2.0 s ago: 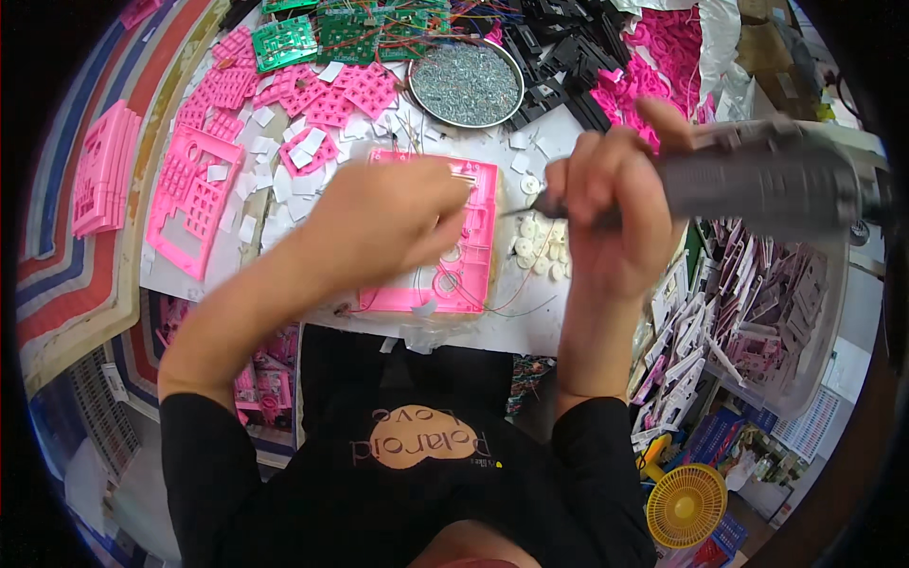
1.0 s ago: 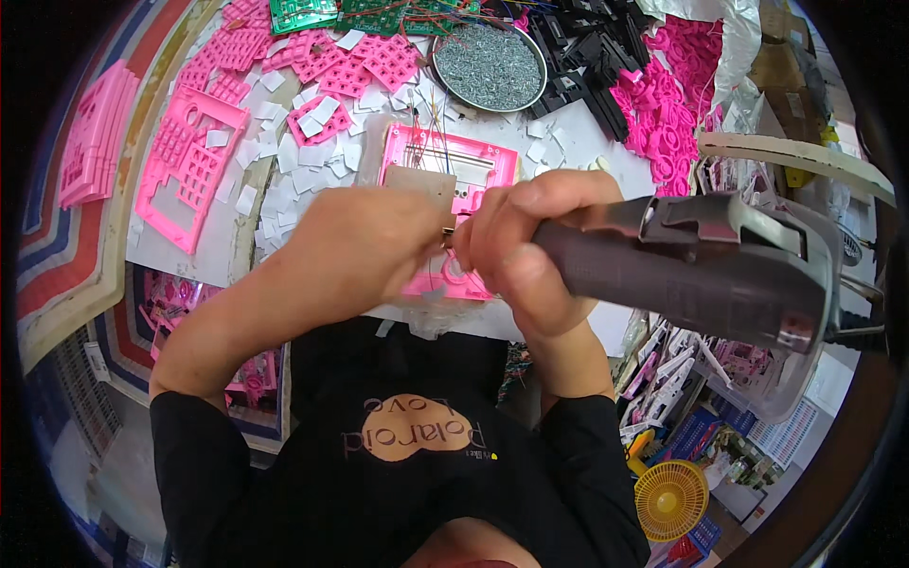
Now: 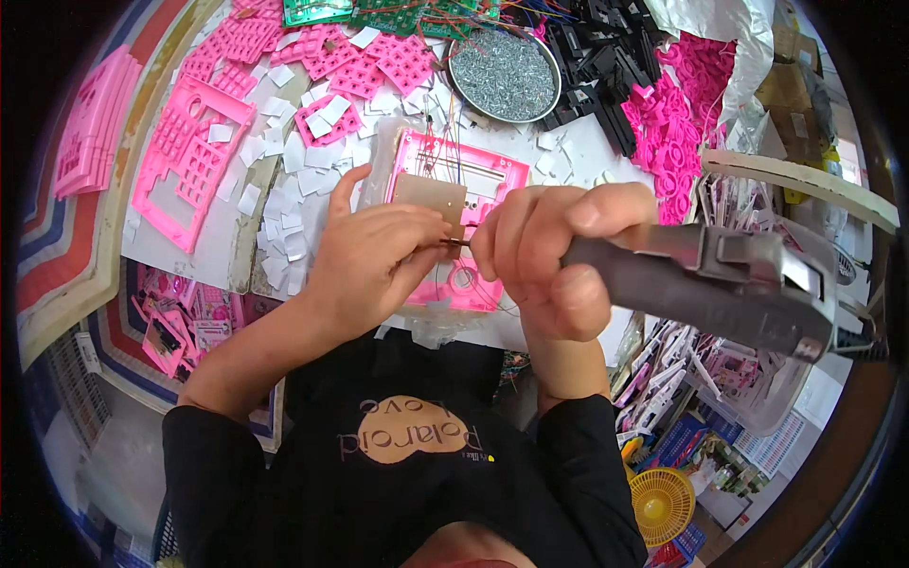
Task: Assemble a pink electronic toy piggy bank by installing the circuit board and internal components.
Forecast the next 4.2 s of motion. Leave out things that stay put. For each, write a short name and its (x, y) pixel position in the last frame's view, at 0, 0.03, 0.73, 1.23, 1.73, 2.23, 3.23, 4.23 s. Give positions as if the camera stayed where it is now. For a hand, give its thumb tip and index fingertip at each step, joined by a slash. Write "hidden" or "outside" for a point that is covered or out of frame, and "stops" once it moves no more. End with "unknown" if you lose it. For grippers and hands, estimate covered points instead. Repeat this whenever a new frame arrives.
grey electric screwdriver: (682, 284) (681, 287) (679, 255) (616, 282) (646, 268) (663, 303) (575, 129) (784, 161)
left hand: (431, 255)/(432, 245) (434, 256)/(434, 245) (496, 79)/(486, 66) (489, 66)/(481, 66) (412, 215)/(405, 198) (410, 273)/(406, 260) (415, 305)/(415, 272) (405, 265)/(401, 251)
right hand: (555, 272)/(579, 185) (558, 283)/(581, 196) (561, 254)/(575, 179) (437, 276)/(463, 220) (461, 283)/(483, 215) (493, 326)/(506, 242) (403, 157)/(420, 124) (427, 255)/(424, 241)

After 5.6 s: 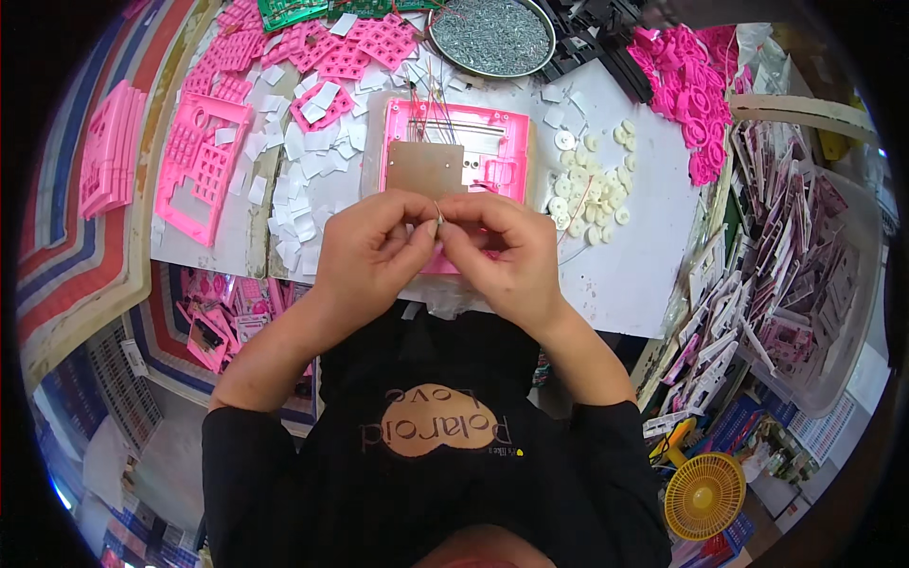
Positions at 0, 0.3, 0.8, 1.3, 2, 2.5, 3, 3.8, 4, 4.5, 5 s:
small brown circuit board: (439, 220) (427, 218) (423, 229) (409, 229) stops
small switch with red wires: hidden hidden hidden hidden hidden (317, 204) (413, 250) (474, 274) (474, 271) (489, 265) (498, 271)
left hand: (425, 229)/(427, 219) (418, 219)/(418, 212) (419, 223)/(426, 204) (403, 226)/(408, 208) (340, 202)/(345, 217) (364, 191)/(373, 199) (419, 256)/(412, 246) (446, 280)/(454, 265) (445, 277)/(456, 264) (442, 289)/(482, 268) (442, 289)/(485, 268)
right hand: (444, 232)/(443, 213) (445, 238)/(446, 221) (445, 256)/(439, 238) (437, 264)/(427, 247) (444, 268)/(417, 234) (448, 281)/(402, 238) (457, 274)/(444, 228) (494, 285)/(489, 266) (493, 278)/(493, 266) (502, 290)/(499, 251) (455, 137)/(475, 133)

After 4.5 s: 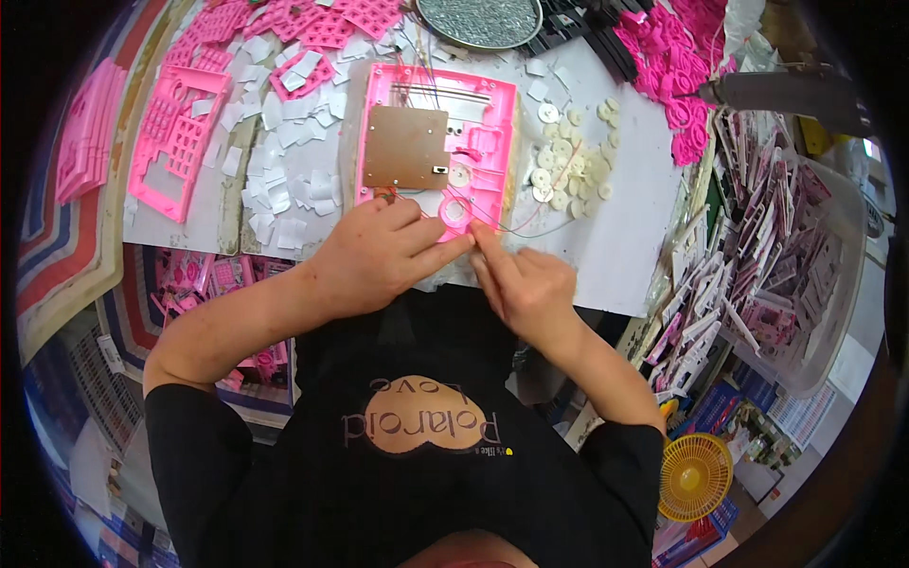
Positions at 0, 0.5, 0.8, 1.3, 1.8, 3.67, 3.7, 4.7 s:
small black switch with blue wires: hidden hidden hidden hidden hidden (392, 54) (392, 54) (349, 98)
left hand: (421, 262)/(463, 239) (421, 262)/(466, 240) (375, 103)/(381, 85) (385, 49)/(394, 30) (400, 48)/(413, 33) (372, 48)/(379, 31) (372, 47)/(377, 31) (347, 100)/(338, 91)
right hand: (483, 264)/(480, 222) (437, 104)/(457, 103) (420, 102)/(433, 104) (453, 106)/(456, 100) (400, 199)/(393, 182) (408, 72)/(412, 37) (410, 72)/(413, 38) (393, 50)/(388, 34)

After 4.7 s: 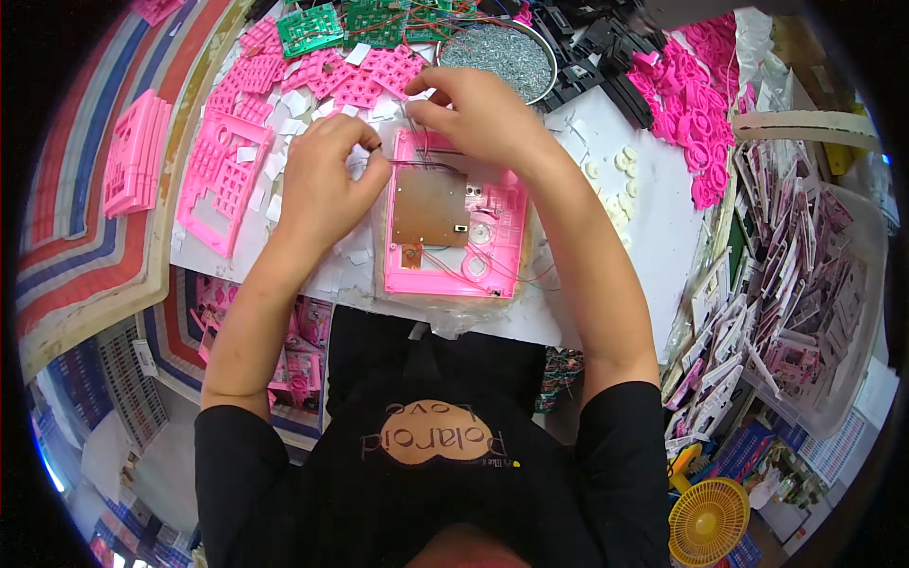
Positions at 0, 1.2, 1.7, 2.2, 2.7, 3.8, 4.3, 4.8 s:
small black switch with blue wires: (381, 156) (455, 149) hidden hidden hidden hidden hidden hidden
left hand: (379, 158)/(371, 149) (447, 156)/(442, 148) (455, 173)/(453, 166) (466, 192)/(468, 185) (467, 163)/(460, 155) (465, 166)/(466, 159) (369, 66)/(364, 60) (396, 135)/(388, 128)
right hand: (419, 111)/(415, 93) (488, 139)/(486, 130) (483, 226)/(484, 218) (479, 228)/(485, 223) (489, 207)/(496, 204) (488, 216)/(480, 187) (491, 232)/(481, 200) (475, 195)/(469, 172)

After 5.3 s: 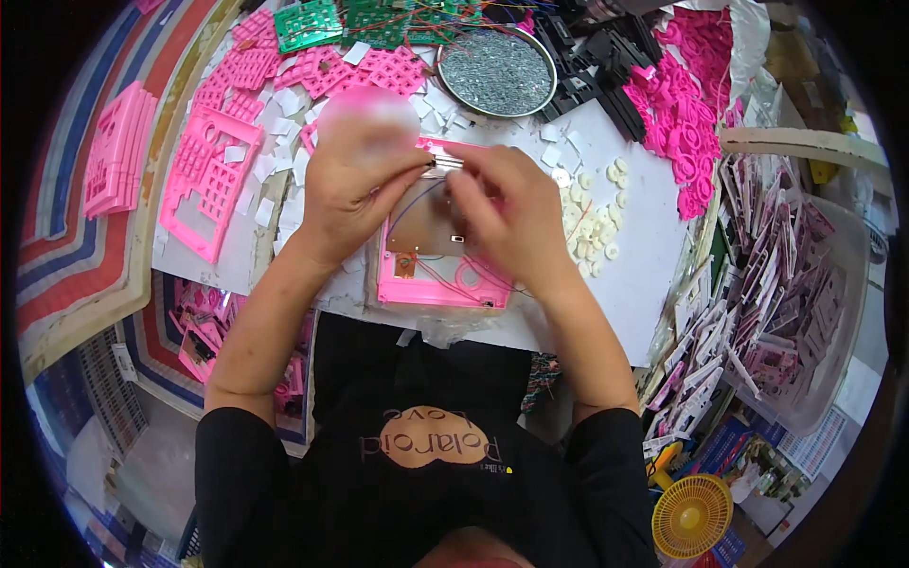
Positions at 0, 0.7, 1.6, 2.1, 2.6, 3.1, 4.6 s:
black plastic feeder module: hidden hidden (562, 95) (521, 192) (450, 194) (465, 193) (449, 206)
small black switch with blue wires: (438, 162) (457, 162) (446, 163) (436, 161) (438, 171) hidden hidden
left hand: (416, 166)/(422, 150) (449, 175)/(442, 166) (430, 170)/(433, 163) (422, 167)/(418, 162) (425, 180)/(426, 171) (438, 181)/(447, 168) (446, 187)/(434, 184)
right hand: (449, 188)/(451, 171) (472, 162)/(470, 161) (581, 110)/(576, 84) (539, 212)/(555, 171) (456, 229)/(456, 157) (477, 212)/(476, 167) (484, 231)/(481, 191)

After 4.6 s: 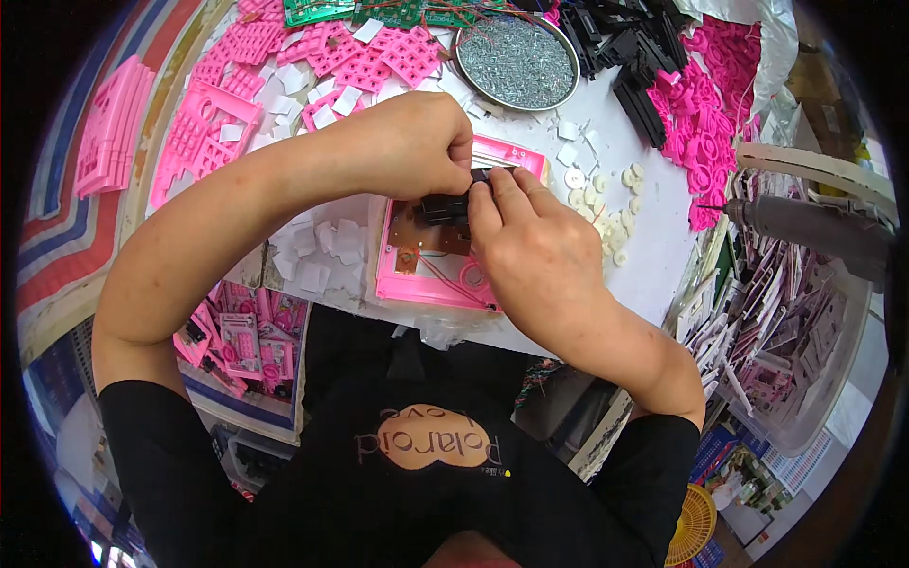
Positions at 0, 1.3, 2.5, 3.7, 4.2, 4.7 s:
grey electric screwdriver: (817, 227) (766, 158) (748, 289) (672, 263) (825, 141) (825, 141)
black plastic feeder module: (457, 202) (475, 194) (476, 196) (452, 209) (478, 192) (487, 156)
left hand: (454, 180)/(442, 176) (526, 108)/(518, 100) (465, 181)/(458, 161) (445, 232)/(455, 185) (442, 220)/(448, 161) (440, 212)/(440, 142)
right hand: (492, 230)/(492, 188) (744, 152)/(751, 52) (673, 270)/(718, 165) (455, 195)/(493, 162) (508, 222)/(504, 135) (510, 115)/(515, 130)

